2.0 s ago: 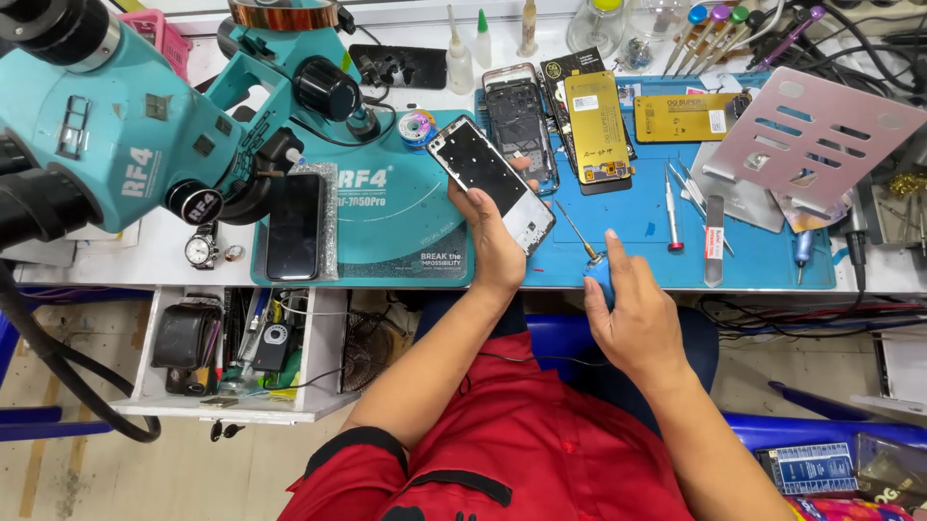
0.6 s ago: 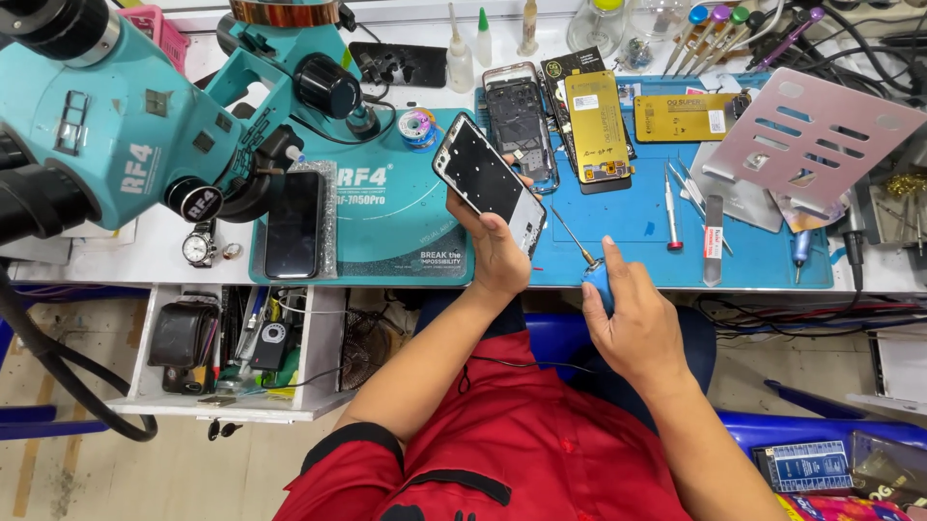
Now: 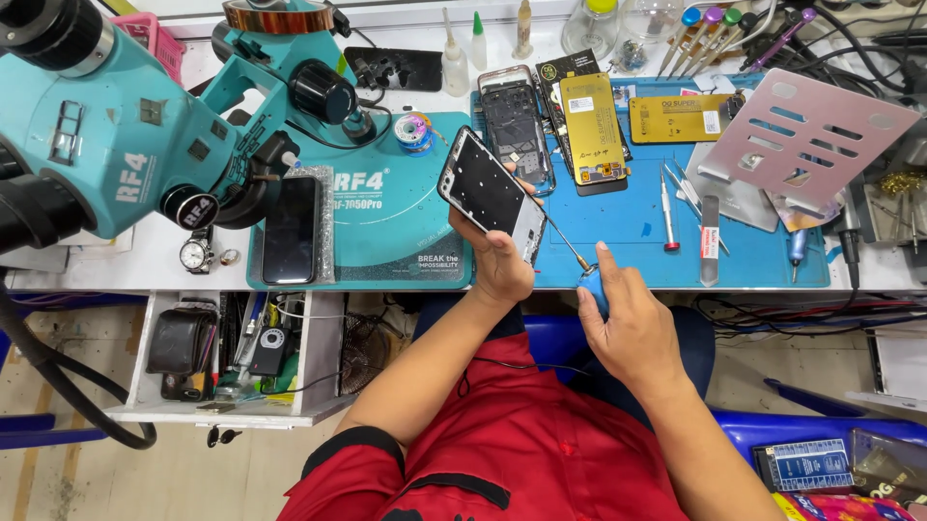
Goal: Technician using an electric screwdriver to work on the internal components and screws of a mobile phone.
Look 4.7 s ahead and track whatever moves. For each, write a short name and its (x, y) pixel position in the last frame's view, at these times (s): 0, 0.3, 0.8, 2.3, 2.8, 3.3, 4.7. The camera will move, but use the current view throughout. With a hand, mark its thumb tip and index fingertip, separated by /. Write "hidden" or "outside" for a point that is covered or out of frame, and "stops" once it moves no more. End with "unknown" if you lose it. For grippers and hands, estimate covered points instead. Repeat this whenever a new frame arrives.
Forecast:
black and silver phone chassis: (490, 194) (487, 188) (492, 188) (521, 210) (540, 226) (551, 235) (561, 249)
blue electric screwdriver: (594, 284) (602, 284) (601, 287) (597, 280) (601, 276) (606, 272) (610, 270)
left hand: (497, 236)/(464, 180) (474, 217)/(460, 168) (479, 208)/(466, 163) (497, 222)/(505, 181) (521, 237)/(532, 195) (536, 249)/(544, 204) (542, 263)/(552, 217)
right hand: (582, 292)/(597, 245) (590, 292)/(606, 246) (589, 297)/(605, 249) (585, 289)/(603, 240) (590, 283)/(610, 234) (595, 278)/(616, 230) (601, 276)/(623, 228)

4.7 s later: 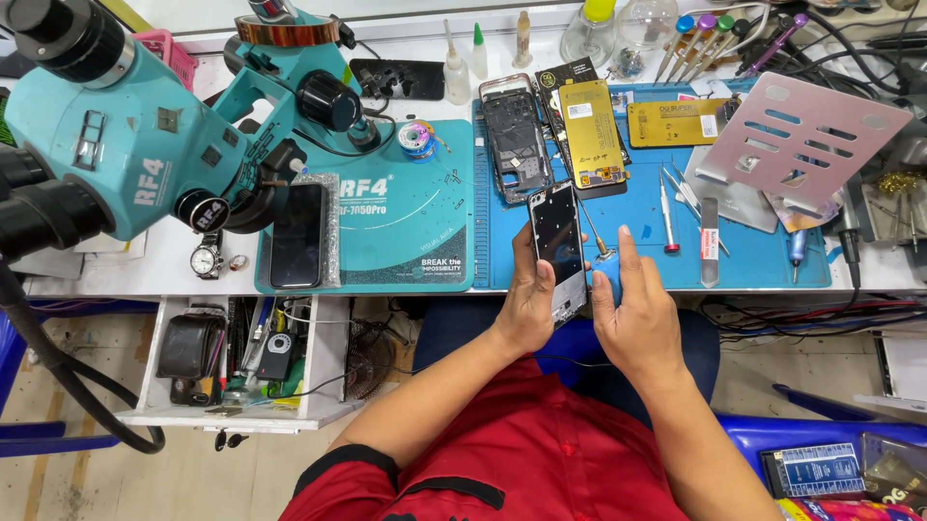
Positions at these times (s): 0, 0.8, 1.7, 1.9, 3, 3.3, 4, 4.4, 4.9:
black and silver phone chassis: (559, 250) (523, 264) (536, 246) (548, 247) (552, 249) (552, 245) (552, 246) (556, 249) (561, 248)
blue electric screwdriver: (608, 271) (630, 274) (614, 275) (595, 276) (587, 276) (587, 274) (600, 267) stops
left hand: (541, 264)/(551, 219) (502, 236)/(537, 229) (518, 246)/(535, 213) (537, 262)/(545, 215) (542, 268)/(548, 217) (542, 266)/(546, 216) (535, 255)/(551, 212) (546, 263)/(557, 216) (545, 264)/(559, 216)
right hand: (600, 277)/(620, 229) (616, 281)/(627, 232) (617, 275)/(622, 228) (596, 276)/(604, 235) (583, 275)/(592, 240) (583, 272)/(591, 239) (598, 270)/(604, 229) stops

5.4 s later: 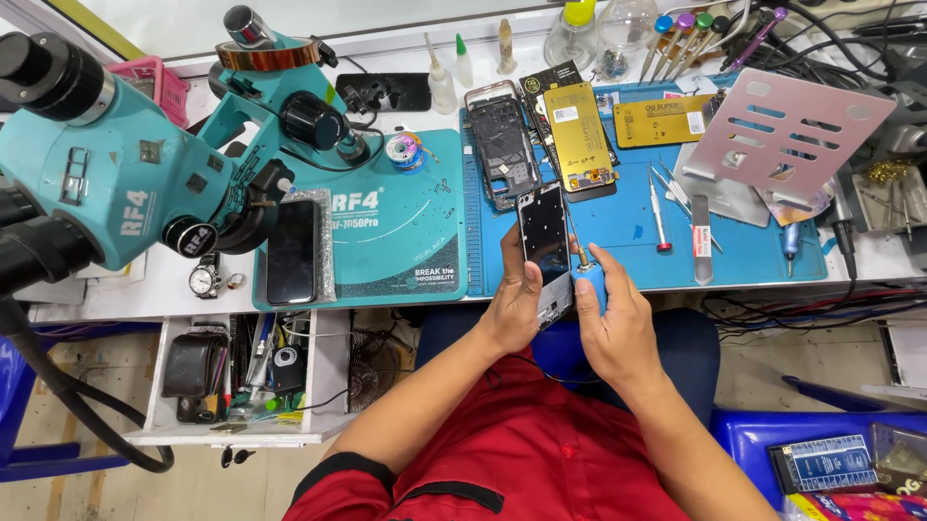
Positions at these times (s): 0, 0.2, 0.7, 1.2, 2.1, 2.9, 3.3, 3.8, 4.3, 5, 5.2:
black and silver phone chassis: (546, 252) (544, 250) (546, 252) (537, 252) (524, 261) (546, 282) (552, 282) (555, 284) (547, 280) (506, 245) (513, 235)
blue electric screwdriver: (588, 282) (586, 285) (584, 284) (592, 276) (585, 260) stops
left hand: (532, 267)/(547, 219) (532, 269)/(541, 221) (536, 277)/(541, 222) (523, 266)/(533, 218) (485, 253)/(544, 232) (522, 280)/(554, 246) (531, 286)/(553, 255) (534, 286)/(553, 257) (529, 276)/(544, 255) (494, 237)/(503, 210) (499, 232)/(501, 204)
right hand: (584, 279)/(589, 243) (582, 282)/(587, 246) (581, 282)/(587, 246) (587, 274)/(597, 232) (579, 282)/(574, 234) (588, 215)/(580, 225) (603, 216)/(604, 227) (594, 220)/(586, 225) (581, 227)/(582, 230) (558, 233)/(569, 201) (521, 307)/(552, 248)

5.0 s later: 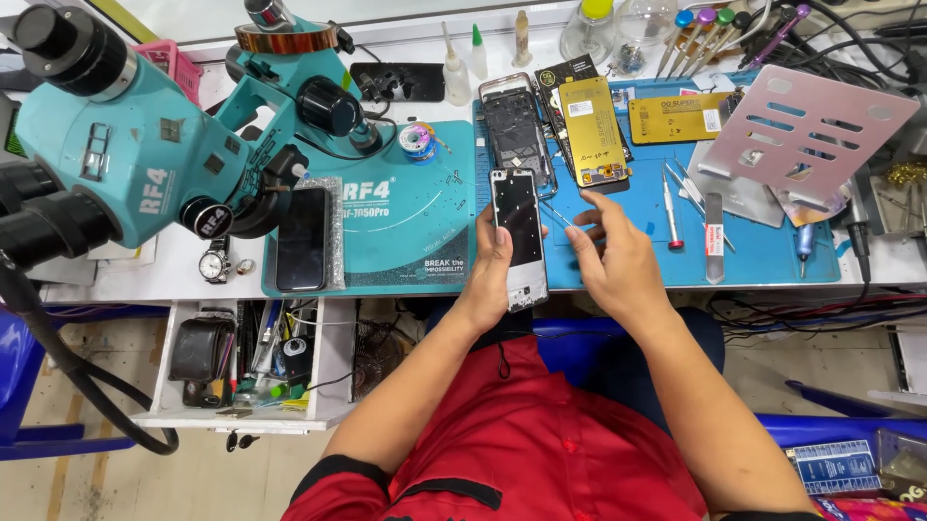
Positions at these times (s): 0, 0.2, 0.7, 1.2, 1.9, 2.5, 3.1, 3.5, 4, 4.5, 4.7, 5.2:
black and silver phone chassis: (519, 239) (526, 229) (560, 228) (563, 256) (447, 202) (453, 222) (494, 252) (493, 254) (492, 255) (464, 208) (464, 202) (472, 201)
blue electric screwdriver: (595, 250) (595, 250) (595, 250) (596, 253) (597, 255) (630, 252) (605, 276) (601, 279) (600, 276) (609, 272) stops
left hand: (507, 230)/(516, 204) (513, 226)/(514, 198) (513, 227)/(505, 189) (548, 254)/(566, 227) (516, 251)/(450, 150) (530, 264)/(436, 158) (556, 271)/(495, 194) (556, 269)/(497, 200) (553, 273)/(495, 198) (522, 269)/(474, 152) (513, 258)/(478, 146) (519, 258)/(485, 150)
right hand: (572, 228)/(584, 197) (532, 301)/(565, 243) (573, 274)/(582, 242) (606, 259)/(556, 253) (584, 272)/(603, 231) (618, 256)/(642, 208) (586, 286)/(603, 234) (581, 288)/(597, 238) (581, 284)/(599, 234) (593, 287)/(602, 233) stops

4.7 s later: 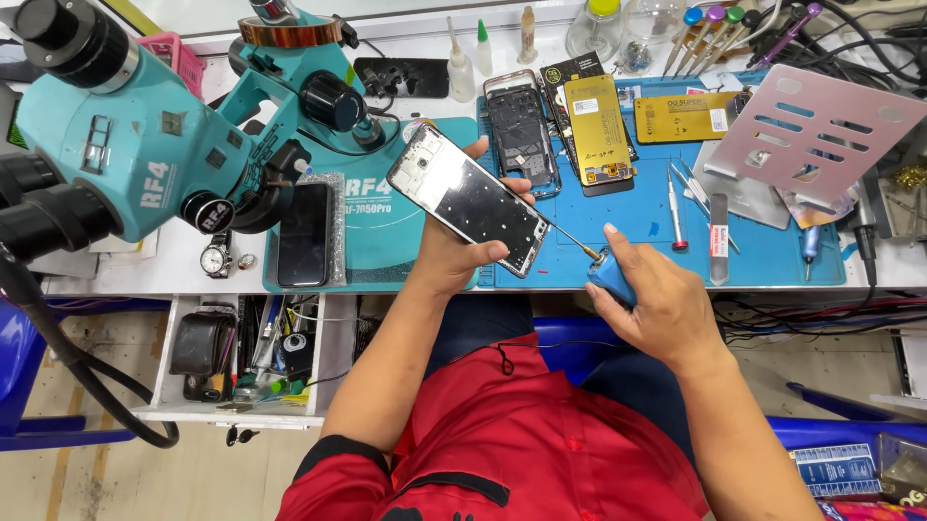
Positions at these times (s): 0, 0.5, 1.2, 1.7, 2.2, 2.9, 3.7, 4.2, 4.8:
black and silver phone chassis: (468, 200) (476, 199) (492, 209) (492, 209) (506, 217) (505, 218) (500, 219) (488, 217) (489, 222)
blue electric screwdriver: (610, 272) (613, 272) (608, 270) (620, 268) (610, 271) (611, 275) (628, 261) (602, 257) (605, 254)
left hand: (516, 257)/(483, 143) (522, 256)/(489, 147) (534, 272)/(511, 159) (529, 262)/(510, 159) (542, 275)/(530, 168) (540, 280)/(529, 169) (532, 280)/(521, 169) (524, 286)/(502, 157) (533, 301)/(501, 160)
right hand: (595, 285)/(604, 229) (597, 285)/(606, 230) (592, 284)/(602, 226) (601, 278)/(615, 218) (596, 284)/(605, 225) (596, 289)/(605, 229) (609, 272)/(631, 214) (595, 270)/(592, 229) (596, 281)/(597, 228)

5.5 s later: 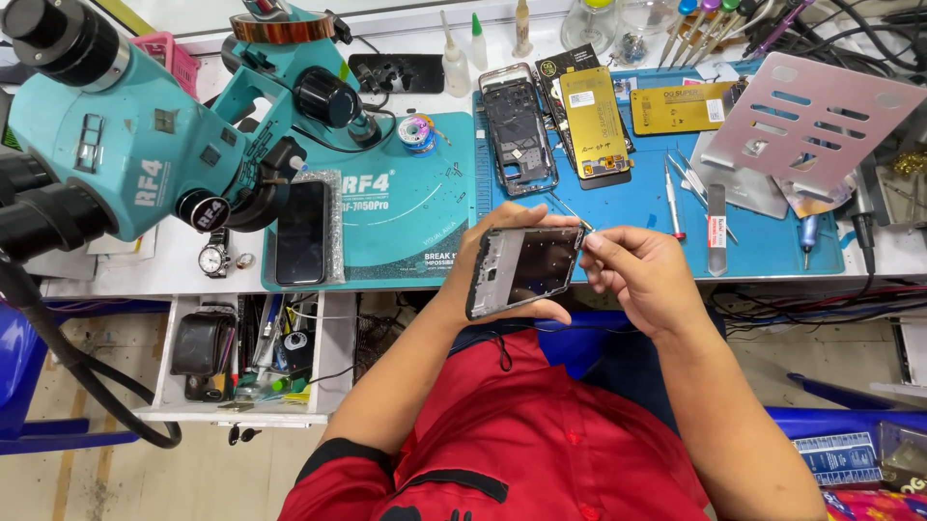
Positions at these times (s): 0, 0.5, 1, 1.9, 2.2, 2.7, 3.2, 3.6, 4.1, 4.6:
black and silver phone chassis: (526, 268) (534, 279) (526, 266) (537, 256) (539, 255) (535, 252) (488, 229) (481, 224) (486, 224) (497, 231)
blue electric screwdriver: (608, 247) (608, 247) (608, 247) (608, 247) (608, 247) (608, 247) (605, 244) (622, 254) (611, 273) (594, 279)
left hand: (567, 324)/(548, 208) (574, 325)/(561, 220) (565, 316)/(547, 207) (552, 340)/(575, 207) (552, 315)/(564, 207) (555, 305)/(562, 216) (503, 281)/(517, 193) (495, 275)/(510, 186) (516, 282)/(512, 180) (532, 292)/(517, 181)
right hand: (590, 238)/(584, 245) (583, 249)/(581, 247) (582, 246)/(579, 245) (560, 239)/(560, 231) (567, 229)/(561, 237) (581, 226)/(586, 234) (599, 261)/(611, 219) (604, 263)/(623, 224) (596, 281)/(609, 237) (577, 289)/(590, 248)

